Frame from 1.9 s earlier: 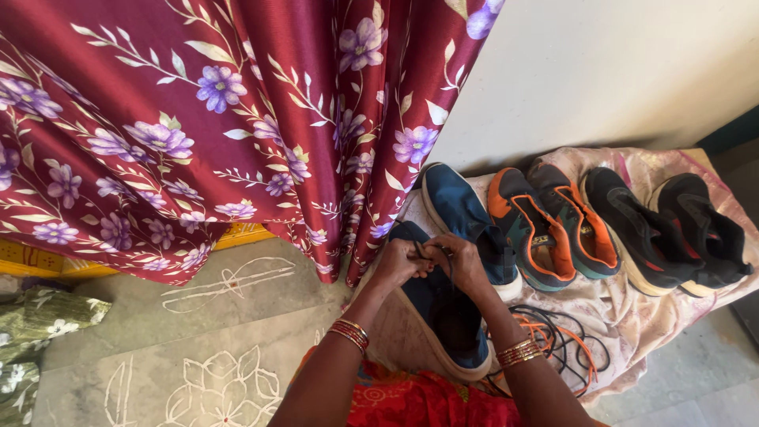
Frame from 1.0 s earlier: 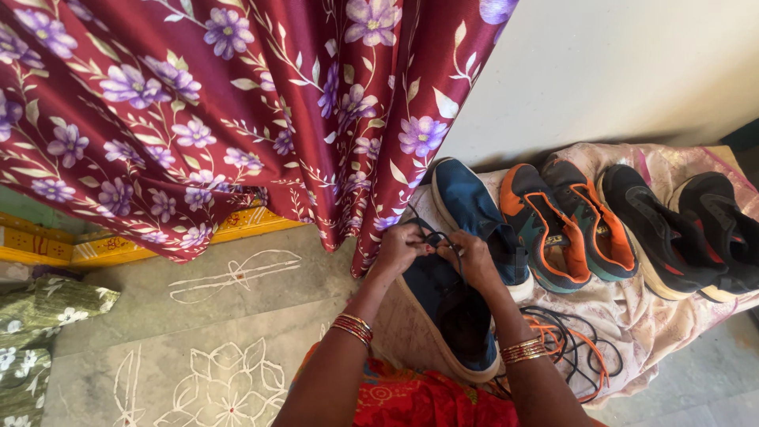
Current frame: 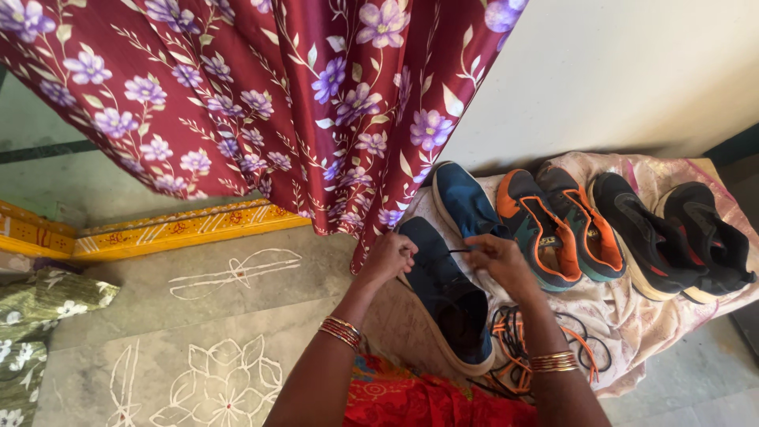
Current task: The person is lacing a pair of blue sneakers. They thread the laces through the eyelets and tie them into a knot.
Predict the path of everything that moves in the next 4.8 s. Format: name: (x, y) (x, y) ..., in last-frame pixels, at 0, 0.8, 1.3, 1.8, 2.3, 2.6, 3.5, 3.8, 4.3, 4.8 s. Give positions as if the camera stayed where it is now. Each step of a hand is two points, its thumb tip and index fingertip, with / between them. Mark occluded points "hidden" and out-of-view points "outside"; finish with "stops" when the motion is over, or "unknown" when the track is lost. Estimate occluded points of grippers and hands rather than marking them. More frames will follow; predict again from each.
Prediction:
dark navy shoelace: (441, 254) (443, 258) (459, 249) (454, 248) (450, 240) (451, 239) (454, 245) (455, 245) (451, 248) (445, 244)
left hand: (407, 251)/(415, 250) (415, 256)/(405, 263) (438, 238)/(440, 242) (443, 238)/(450, 238) (443, 243)/(446, 232) (448, 240)/(450, 230) (448, 247)/(446, 240) (450, 251)/(446, 228) (445, 245)/(442, 241) (449, 243)/(443, 241)
right hand: (470, 256)/(467, 244) (469, 260)/(474, 258) (476, 250)/(472, 254) (466, 247)/(459, 244) (458, 249)/(457, 236) (456, 246)/(455, 236) (454, 247)/(452, 240) (452, 251)/(449, 244) (451, 251)/(461, 242) (455, 247)/(451, 241)

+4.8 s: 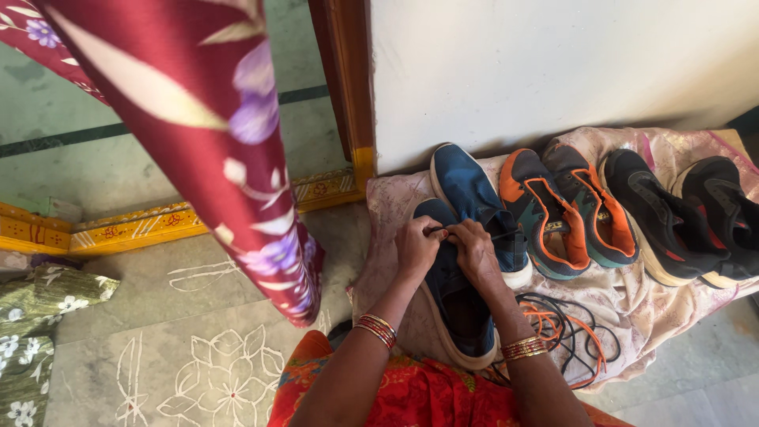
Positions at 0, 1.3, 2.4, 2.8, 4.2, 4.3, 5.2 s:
dark navy shoelace: (441, 231) (440, 225) (466, 209) (459, 210) (455, 227) (457, 227) (450, 230)
left hand: (445, 231)/(440, 228) (427, 219)/(429, 218) (442, 227)/(444, 235) (428, 233)/(437, 241) (453, 230)/(451, 224) (459, 231)/(452, 222) (449, 229)/(445, 228)
right hand: (452, 235)/(448, 229) (462, 209)/(456, 198) (484, 181)/(480, 184) (493, 169)/(491, 178) (457, 208)/(457, 215) (461, 206)/(463, 212) (455, 234)/(453, 225)

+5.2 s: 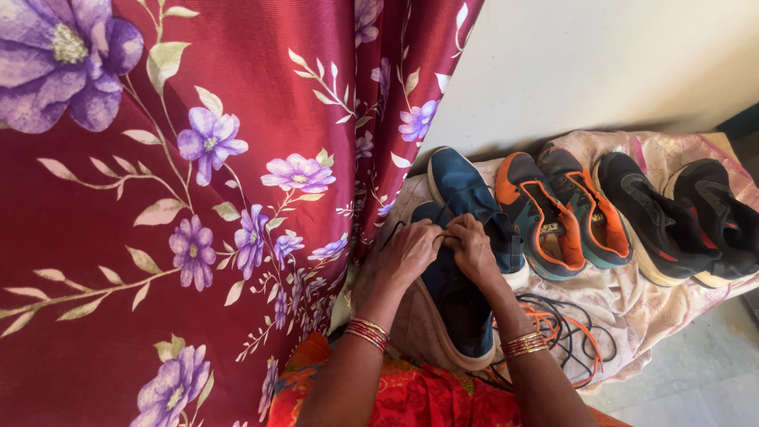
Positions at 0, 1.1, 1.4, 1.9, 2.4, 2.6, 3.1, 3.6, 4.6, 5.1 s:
left hand: (442, 235)/(438, 234) (448, 237)/(444, 238) (447, 239)/(444, 240) (444, 241)/(445, 241) (421, 241)/(422, 242) (420, 239)/(410, 240) (437, 233)/(436, 242) (441, 234)/(438, 238) (425, 222)/(434, 214) (427, 200)/(430, 190)
right hand: (448, 240)/(446, 231) (476, 250)/(477, 245) (449, 257)/(459, 243) (458, 248)/(460, 244) (468, 248)/(472, 248) (469, 250)/(473, 249) (463, 252)/(465, 247) (456, 248)/(453, 239) stops

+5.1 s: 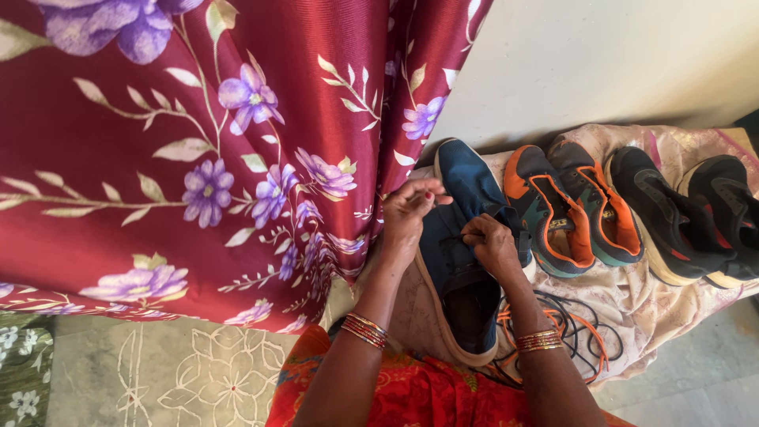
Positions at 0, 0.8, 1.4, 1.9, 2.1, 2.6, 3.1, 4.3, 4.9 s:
left hand: (436, 191)/(439, 181) (443, 237)/(441, 244) (444, 240)/(440, 249) (460, 249)/(449, 246) (459, 248)/(449, 245) (459, 244)/(451, 243) (447, 239)/(445, 240) (448, 242)/(444, 240) (451, 235)/(444, 237)

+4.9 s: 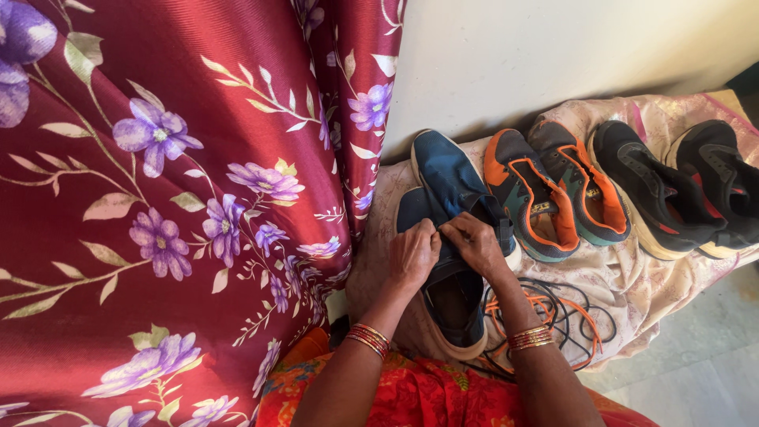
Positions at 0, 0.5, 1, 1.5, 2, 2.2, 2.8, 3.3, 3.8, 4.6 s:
dark navy shoelace: (441, 235) (434, 226) (429, 233) (434, 233) (414, 233) (415, 239) (409, 240) (410, 238) (417, 241) (419, 242)
left hand: (437, 232)/(430, 235) (438, 234)/(431, 236) (439, 235)/(432, 235) (425, 238)/(425, 231) (428, 234)/(424, 229) (427, 231)/(424, 231) (426, 226)/(423, 228) (412, 227)/(418, 229) (436, 226)/(426, 231) (452, 277)/(428, 235)
right hand: (445, 229)/(445, 225) (445, 226)/(437, 218) (445, 229)/(443, 226) (472, 198)/(471, 194) (455, 173)/(459, 172) (459, 189)/(458, 177) (452, 234)/(457, 224) (455, 233)/(458, 228) (450, 232)/(457, 233) (460, 286)/(475, 256)

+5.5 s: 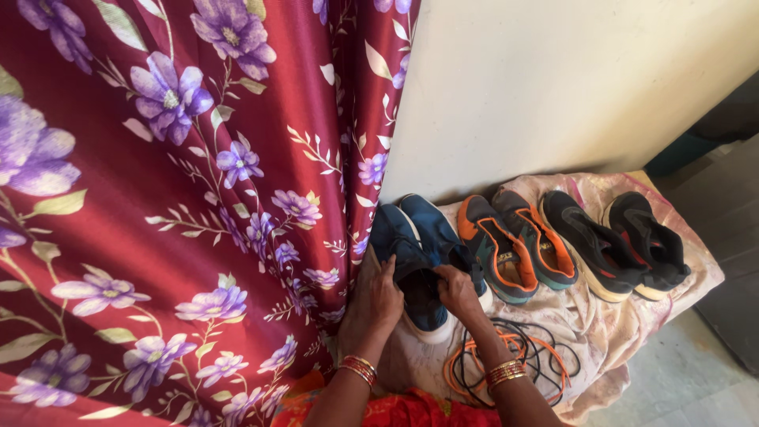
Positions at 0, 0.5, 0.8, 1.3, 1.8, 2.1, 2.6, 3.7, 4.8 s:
blue sneaker with white sole: (410, 273) (410, 266) (407, 268) (387, 261) (418, 265) (453, 249) (457, 244) stops
blue sneaker with white sole: (444, 247) (440, 240) (440, 241) (429, 250) (414, 281) (414, 281) (414, 281) (408, 274) (415, 274)
black shoelace: (524, 359) (524, 359) (524, 359) (524, 359) (524, 359) (524, 359) (524, 359) (524, 359) (514, 337)
left hand: (392, 285)/(393, 252) (394, 281)/(385, 257) (382, 281)/(381, 260) (353, 271)/(355, 245) (387, 269)/(389, 243) (430, 257)/(428, 238) (446, 249)/(437, 233) (443, 320)/(442, 313) (473, 310)/(485, 297)
right hand: (442, 279)/(436, 268) (449, 286)/(451, 262) (448, 279)/(454, 264) (434, 285)/(432, 276) (479, 296)/(471, 288) (490, 287)/(494, 274) (487, 278)/(492, 268) (526, 315)/(522, 312) (537, 308)/(533, 303)

